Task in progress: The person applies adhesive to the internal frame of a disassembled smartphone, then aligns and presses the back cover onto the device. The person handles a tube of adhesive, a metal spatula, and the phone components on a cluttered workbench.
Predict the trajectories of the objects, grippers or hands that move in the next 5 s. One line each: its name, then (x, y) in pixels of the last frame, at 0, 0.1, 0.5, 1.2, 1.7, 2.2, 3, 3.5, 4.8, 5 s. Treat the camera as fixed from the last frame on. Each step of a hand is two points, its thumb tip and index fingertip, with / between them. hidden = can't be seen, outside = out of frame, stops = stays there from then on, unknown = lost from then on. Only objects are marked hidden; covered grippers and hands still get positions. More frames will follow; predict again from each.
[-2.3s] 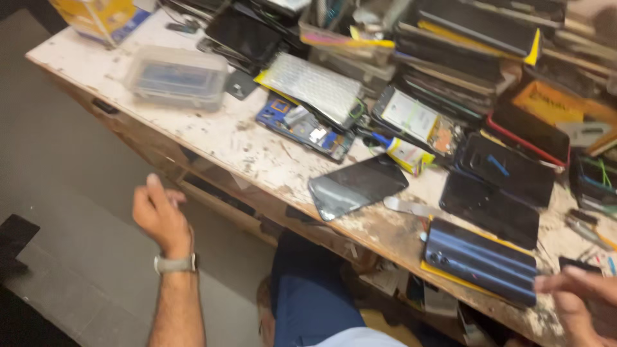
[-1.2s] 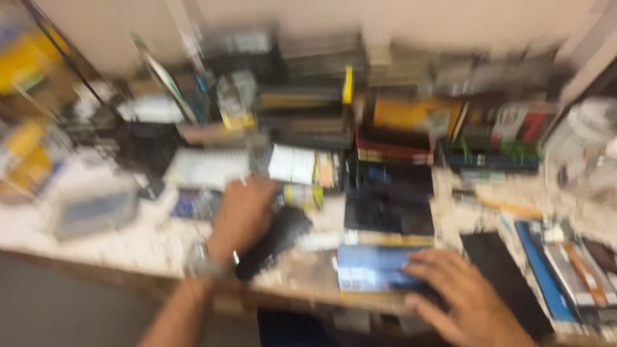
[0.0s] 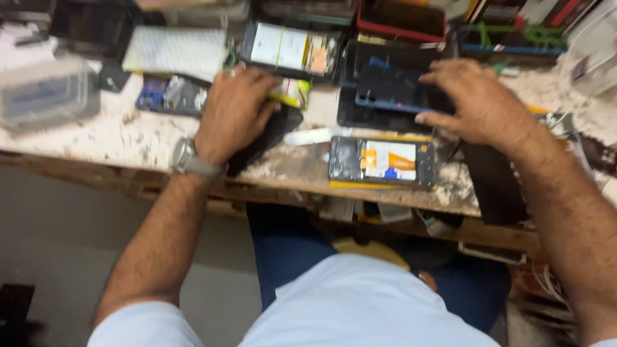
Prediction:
blue phone back cover: (405, 93) (404, 96) (463, 64) stops
yellow adhesive tube with blue cap: (287, 93) (288, 93) (285, 90) (369, 138) (352, 216) (439, 232) (475, 237) (496, 234) (517, 232) (513, 238)
black tweezers: hidden hidden hidden (460, 91) (460, 91) (463, 99) (507, 92) (514, 92) (502, 102) (482, 111)
left hand: (274, 107)/(276, 84) (272, 102)/(276, 80) (275, 99)/(277, 81) (340, 118)/(336, 82) (342, 158)/(334, 126) (425, 164)/(419, 149) (463, 157)/(454, 143) (483, 159)/(476, 141) (495, 175)/(489, 157) (502, 185)/(496, 167)
right hand: (419, 123)/(423, 77) (418, 124)/(424, 77) (428, 127)/(435, 101) (394, 99)/(381, 114) (413, 116)/(399, 116) (489, 85)/(482, 79) (482, 99)/(488, 92) (482, 102)/(486, 94) (473, 111)/(473, 104) (462, 119)/(465, 113)

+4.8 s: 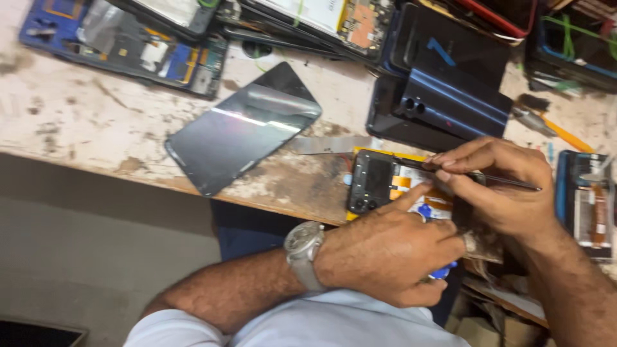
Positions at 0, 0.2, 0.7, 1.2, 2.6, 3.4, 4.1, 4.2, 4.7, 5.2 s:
yellow adhesive tube with blue cap: (442, 271) (439, 286) (424, 275) (416, 277) (378, 309) (338, 158) (370, 176) (387, 180) (383, 159) (374, 150)
black tweezers: (479, 176) (450, 179) (434, 167) (431, 179) (508, 226) (565, 268) (507, 294) (489, 285) (449, 266) (445, 241)
left hand: (438, 286)/(438, 256) (442, 304)/(442, 273) (418, 291)/(424, 260) (411, 291)/(420, 258) (353, 307)/(374, 279) (347, 172)/(328, 158) (390, 199)/(393, 138) (394, 220)/(402, 144) (381, 203)/(390, 120) (377, 190)/(385, 107)
right hand: (439, 177)/(443, 170) (423, 185)/(428, 179) (404, 172)/(406, 167) (391, 176)/(395, 174) (492, 221)/(508, 224) (549, 262)/(574, 276) (484, 264)/(499, 267) (472, 261)/(488, 265) (440, 238)/(455, 245) (436, 223)/(449, 228)

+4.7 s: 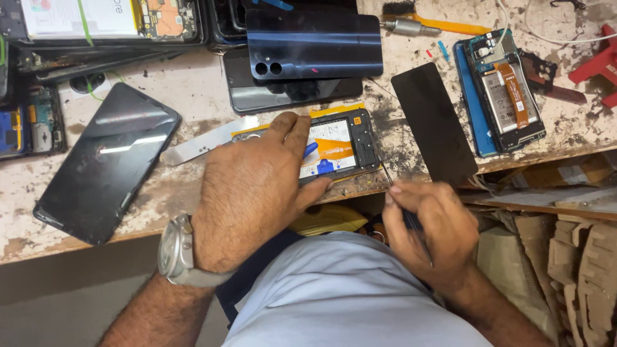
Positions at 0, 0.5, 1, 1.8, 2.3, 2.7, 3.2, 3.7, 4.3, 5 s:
yellow adhesive tube with blue cap: (308, 150) (295, 147) (294, 141) (290, 135) (288, 134) (286, 133) (333, 115) (310, 142) (288, 167) (254, 164)
black tweezers: (408, 214) (394, 193) (390, 204) (382, 167) (401, 121) (387, 109) (425, 114) (573, 139) (478, 137) (440, 142)
left hand: (324, 188)/(299, 113) (315, 180)/(286, 105) (306, 180)/(281, 108) (304, 170)/(281, 94) (300, 171)/(275, 100) (299, 169)/(273, 92) (335, 120)/(333, 100) (404, 92)/(367, 76) (310, 203)/(284, 122) (281, 193)/(247, 115)
right hand: (389, 194)/(400, 196) (380, 183)/(389, 184) (372, 178)/(381, 179) (363, 143)/(370, 138) (371, 118)/(377, 115) (364, 113)/(368, 107) (398, 119)/(406, 112) (552, 126)/(558, 124) (440, 150)/(442, 142) (413, 156)/(417, 149)

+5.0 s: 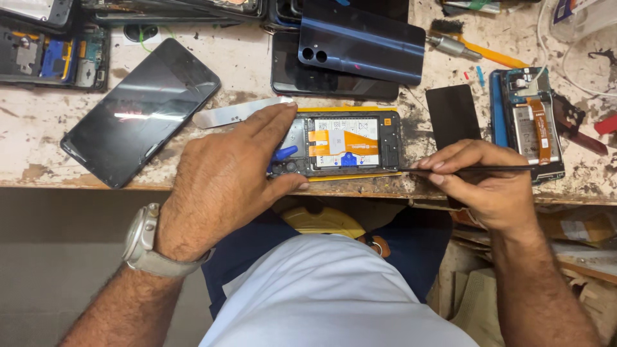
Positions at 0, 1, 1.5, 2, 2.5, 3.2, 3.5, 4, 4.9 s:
yellow adhesive tube with blue cap: (282, 154) (284, 151) (269, 155) (262, 156) (266, 156) (264, 162) (231, 167) (238, 165) (237, 169)
open smartphone with exposed battery: (332, 144) (332, 144) (320, 144) (317, 145) (322, 145) (324, 152) stops
black tweezers: (467, 170) (453, 161) (408, 167) (432, 173) (433, 175) (388, 183) (397, 182) (370, 185) (394, 185)
left hand: (303, 188)/(288, 105) (301, 182)/(285, 105) (288, 181)/(272, 102) (282, 185)/(269, 105) (284, 186)/(269, 105) (281, 192)/(264, 115) (263, 194)/(245, 113) (258, 193)/(242, 118) (258, 198)/(239, 126)
right hand: (436, 179)/(442, 173) (418, 167)/(425, 159) (375, 175)/(382, 171) (401, 179)/(407, 176) (402, 183)/(407, 178) (367, 191)/(368, 185) (367, 191)/(368, 185) (354, 196)/(350, 188) (359, 198)/(357, 188)

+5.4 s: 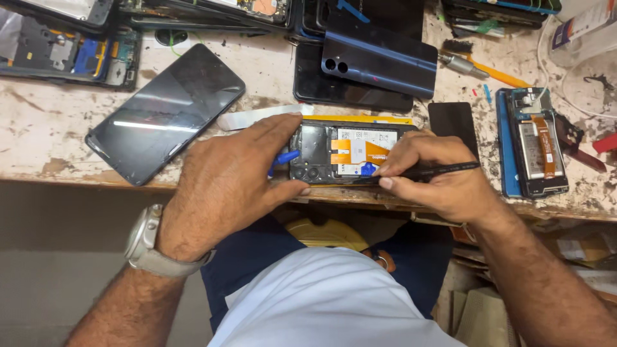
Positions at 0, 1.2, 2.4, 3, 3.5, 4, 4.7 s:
yellow adhesive tube with blue cap: (284, 158) (285, 155) (321, 208) (267, 180) (352, 212) (374, 219) (317, 166)
open smartphone with exposed battery: (354, 153) (354, 153) (356, 161) (359, 165) stops
black tweezers: (420, 173) (378, 178) (416, 221) (402, 205) (415, 226) (427, 230) (392, 230)
left hand: (299, 188)/(289, 114) (301, 188)/(291, 113) (313, 199)/(319, 188) (276, 180)/(263, 162) (338, 210)/(351, 192) (349, 215)/(354, 201) (318, 204)/(332, 128)
right hand: (388, 184)/(397, 179) (348, 186)/(352, 179) (395, 206)/(395, 191) (413, 202)/(413, 197) (398, 207)/(400, 193) (407, 211)/(410, 198) (384, 210)/(375, 198)

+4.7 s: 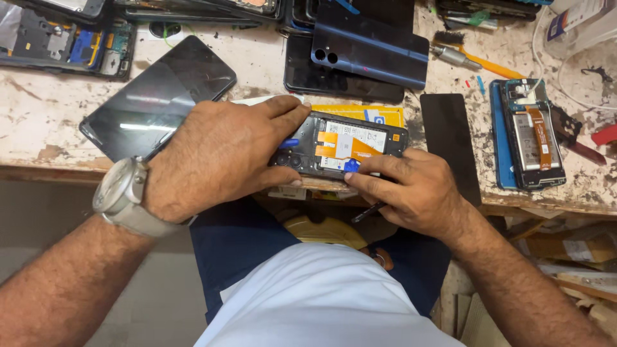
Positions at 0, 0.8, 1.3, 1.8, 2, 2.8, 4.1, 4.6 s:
yellow adhesive tube with blue cap: (287, 144) (281, 133) (279, 132) (278, 126) (275, 127) (265, 125) (297, 146) (361, 131)
open smartphone with exposed battery: (341, 147) (335, 139) (332, 138) (332, 134) (330, 133) (322, 131) (349, 125) (349, 125)
black tweezers: (368, 212) (344, 189) (399, 184) (431, 188) (391, 178) (546, 85) (465, 82) (465, 82)
left hand: (290, 184)/(302, 104) (288, 172)/(293, 91) (287, 172)/(292, 91) (291, 164)/(293, 85) (286, 165)/(288, 90) (275, 161)/(279, 87) (257, 77)/(299, 107) (326, 154)/(322, 126)
right hand: (362, 193)/(350, 179) (357, 178)/(341, 163) (406, 170)/(397, 160) (427, 132)/(436, 118) (372, 173)/(375, 153) (522, 85)/(536, 91) (364, 165)/(318, 148) (407, 119)/(380, 118)

